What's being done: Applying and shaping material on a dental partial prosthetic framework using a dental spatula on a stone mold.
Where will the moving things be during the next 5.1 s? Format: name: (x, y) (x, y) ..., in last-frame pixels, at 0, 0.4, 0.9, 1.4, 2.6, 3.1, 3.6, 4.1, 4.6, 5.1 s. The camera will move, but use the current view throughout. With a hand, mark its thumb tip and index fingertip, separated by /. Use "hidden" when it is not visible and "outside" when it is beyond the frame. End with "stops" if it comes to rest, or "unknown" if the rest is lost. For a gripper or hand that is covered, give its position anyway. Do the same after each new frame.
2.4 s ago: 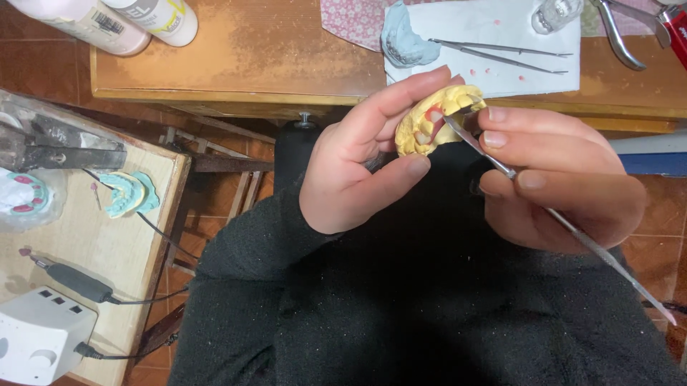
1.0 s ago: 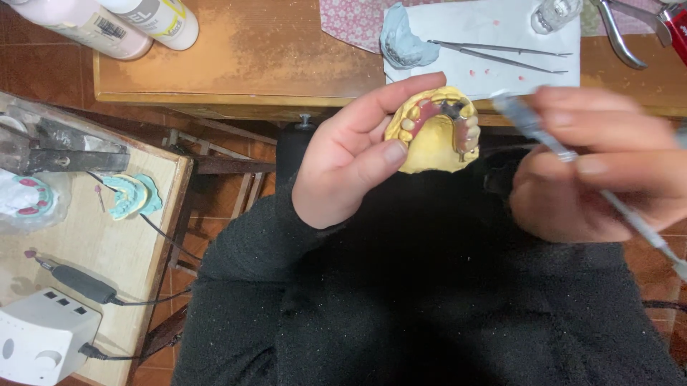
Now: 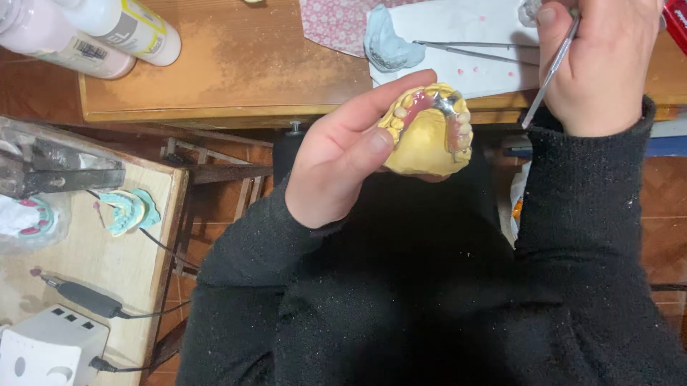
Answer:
yellow stone dental mold with partial denture: (429, 132) (428, 126) (423, 123) (421, 121) (423, 123) (422, 126) (422, 117) (416, 119) (423, 118) (422, 113)
metal dental spatula: (566, 45) (632, 95) (534, 154) (529, 148) (526, 148) (519, 156) (511, 159) (630, 152) (491, 121) (496, 119)
left hand: (388, 136)/(417, 89) (394, 146)/(422, 81) (408, 168)/(417, 84) (404, 161)/(414, 83) (402, 156)/(416, 84) (396, 148)/(412, 88) (407, 155)/(413, 79) (389, 146)/(400, 78) (380, 141)/(417, 104) (387, 130)/(415, 100)
right hand: (570, 31)/(566, 26) (605, 54)/(601, 41) (478, 215)/(509, 143) (463, 200)/(504, 139) (459, 213)/(492, 145) (453, 219)/(440, 118) (451, 222)/(446, 127) (604, 165)/(623, 90) (437, 119)/(458, 73) (437, 115)/(456, 80)

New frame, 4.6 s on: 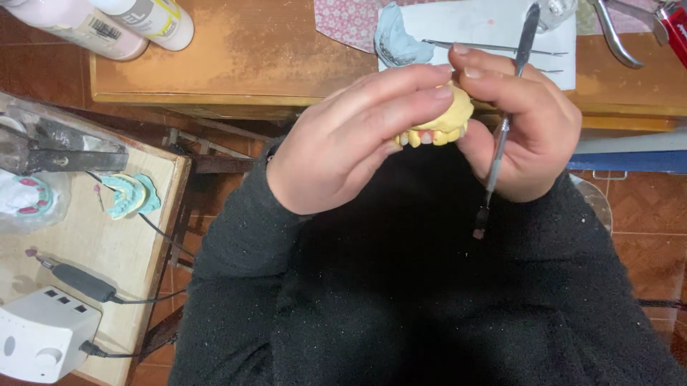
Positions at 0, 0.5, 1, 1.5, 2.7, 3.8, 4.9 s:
yellow stone dental mold with partial denture: (438, 116) (438, 110) (431, 96) (434, 94) (430, 114) (431, 99) (419, 102)
metal dental spatula: (505, 121) (511, 118) (508, 117) (512, 116) (492, 125) (678, 47) (551, 195)
left hand: (393, 137)/(435, 100) (401, 126)/(434, 96) (385, 115)/(418, 76) (383, 117)/(419, 79) (408, 147)/(422, 84) (411, 138)/(414, 76) (392, 147)/(394, 80)
right hand: (451, 117)/(474, 73) (452, 113)/(473, 79) (457, 102)/(472, 79) (464, 95)/(478, 78) (448, 104)/(463, 75) (615, 27)/(594, 32) (493, 160)/(547, 153)

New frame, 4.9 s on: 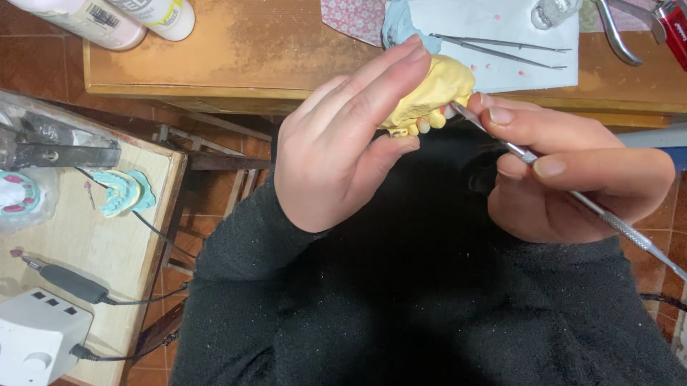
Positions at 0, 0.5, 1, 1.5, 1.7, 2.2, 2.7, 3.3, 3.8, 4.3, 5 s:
metal dental spatula: (569, 191) (566, 182) (565, 186) (586, 156) (581, 152) (571, 150) (563, 171) (584, 152) (578, 151) (570, 158) (559, 198)
right hand: (508, 154)/(564, 148) (512, 145)/(562, 144) (502, 143)/(550, 143) (521, 129)/(574, 123) (521, 126)/(568, 122) (508, 120)/(559, 120) (495, 130)/(539, 134) (521, 118)/(572, 122) (516, 117)/(570, 125) (506, 126)/(555, 135) (482, 143)/(522, 147)

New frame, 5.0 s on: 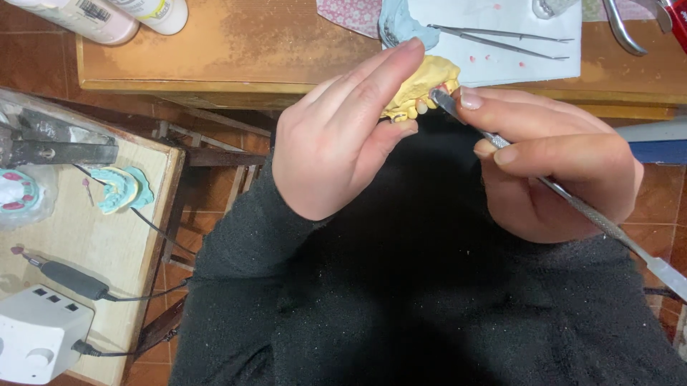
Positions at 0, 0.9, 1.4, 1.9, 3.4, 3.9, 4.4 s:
yellow stone dental mold with partial denture: (425, 86) (422, 75) (428, 76) (425, 75) (430, 69) (433, 75) (414, 81)
metal dental spatula: (558, 191) (572, 173) (568, 168) (562, 172) (559, 187) (527, 204) (636, 188)
left hand: (403, 126)/(405, 57) (402, 121)/(396, 48) (401, 127)/(402, 52) (396, 124)/(399, 52) (391, 120)/(404, 53) (396, 122)/(405, 54) (395, 118)/(389, 53)
right hand: (480, 136)/(520, 139) (520, 149)/(572, 130) (504, 138)/(554, 126) (498, 142)/(547, 129) (488, 147)/(537, 132) (467, 163)/(515, 153) (604, 185)/(643, 147)

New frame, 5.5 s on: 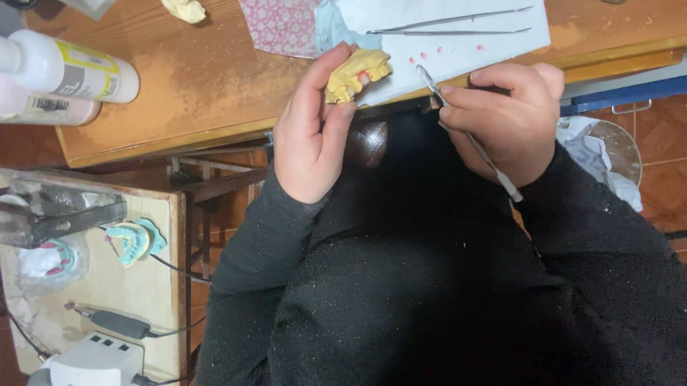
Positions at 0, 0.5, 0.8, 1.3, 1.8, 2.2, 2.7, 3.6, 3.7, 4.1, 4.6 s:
yellow stone dental mold with partial denture: (356, 74) (366, 77) (357, 68) (360, 61) stops
metal dental spatula: (469, 135) (484, 116) (495, 101) (520, 68) (487, 130) (482, 140) (478, 142) (482, 140) (484, 141) (478, 141) (477, 149)
left hand: (348, 101)/(337, 57) (356, 104)/(345, 56) (345, 102)/(332, 52) (360, 100)/(330, 54) (366, 105)/(330, 58) stops
right hand: (447, 113)/(451, 113) outside outside/(571, 6) (477, 74)/(494, 43) (435, 131)/(474, 95) (420, 130)/(464, 99) (417, 136)/(459, 108) (425, 133)/(471, 97) (427, 130)/(471, 96) (425, 130)/(469, 95) (416, 130)/(447, 112)

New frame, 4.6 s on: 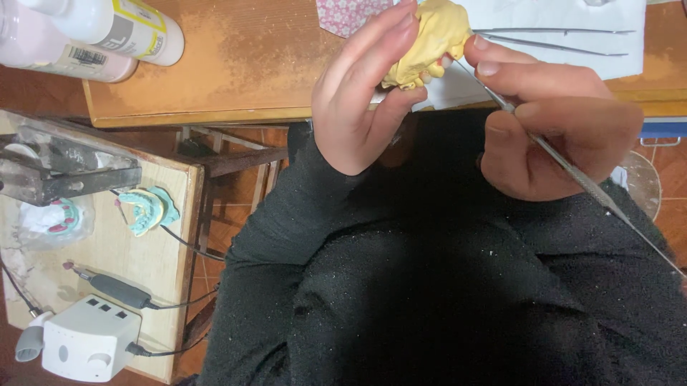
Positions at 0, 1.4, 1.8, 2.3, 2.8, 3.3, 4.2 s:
yellow stone dental mold with partial denture: (432, 40) (431, 37) (430, 38) (431, 37) (431, 38) (426, 39) (390, 107)
metal dental spatula: (553, 153) (548, 161) (572, 143) (568, 139) (573, 138) (607, 128) (508, 154)
left hand: (424, 85)/(403, 32) (418, 79)/(398, 27) (415, 78)/(404, 19) (412, 76)/(406, 21) (414, 77)/(406, 21) (410, 74)/(393, 26) (368, 149)/(363, 78)
right hand: (491, 123)/(520, 109) (478, 131)/(525, 115) (490, 121)/(552, 103) (490, 111)/(553, 100) (491, 111)/(552, 99) (534, 112)/(586, 99) (450, 138)/(476, 123)

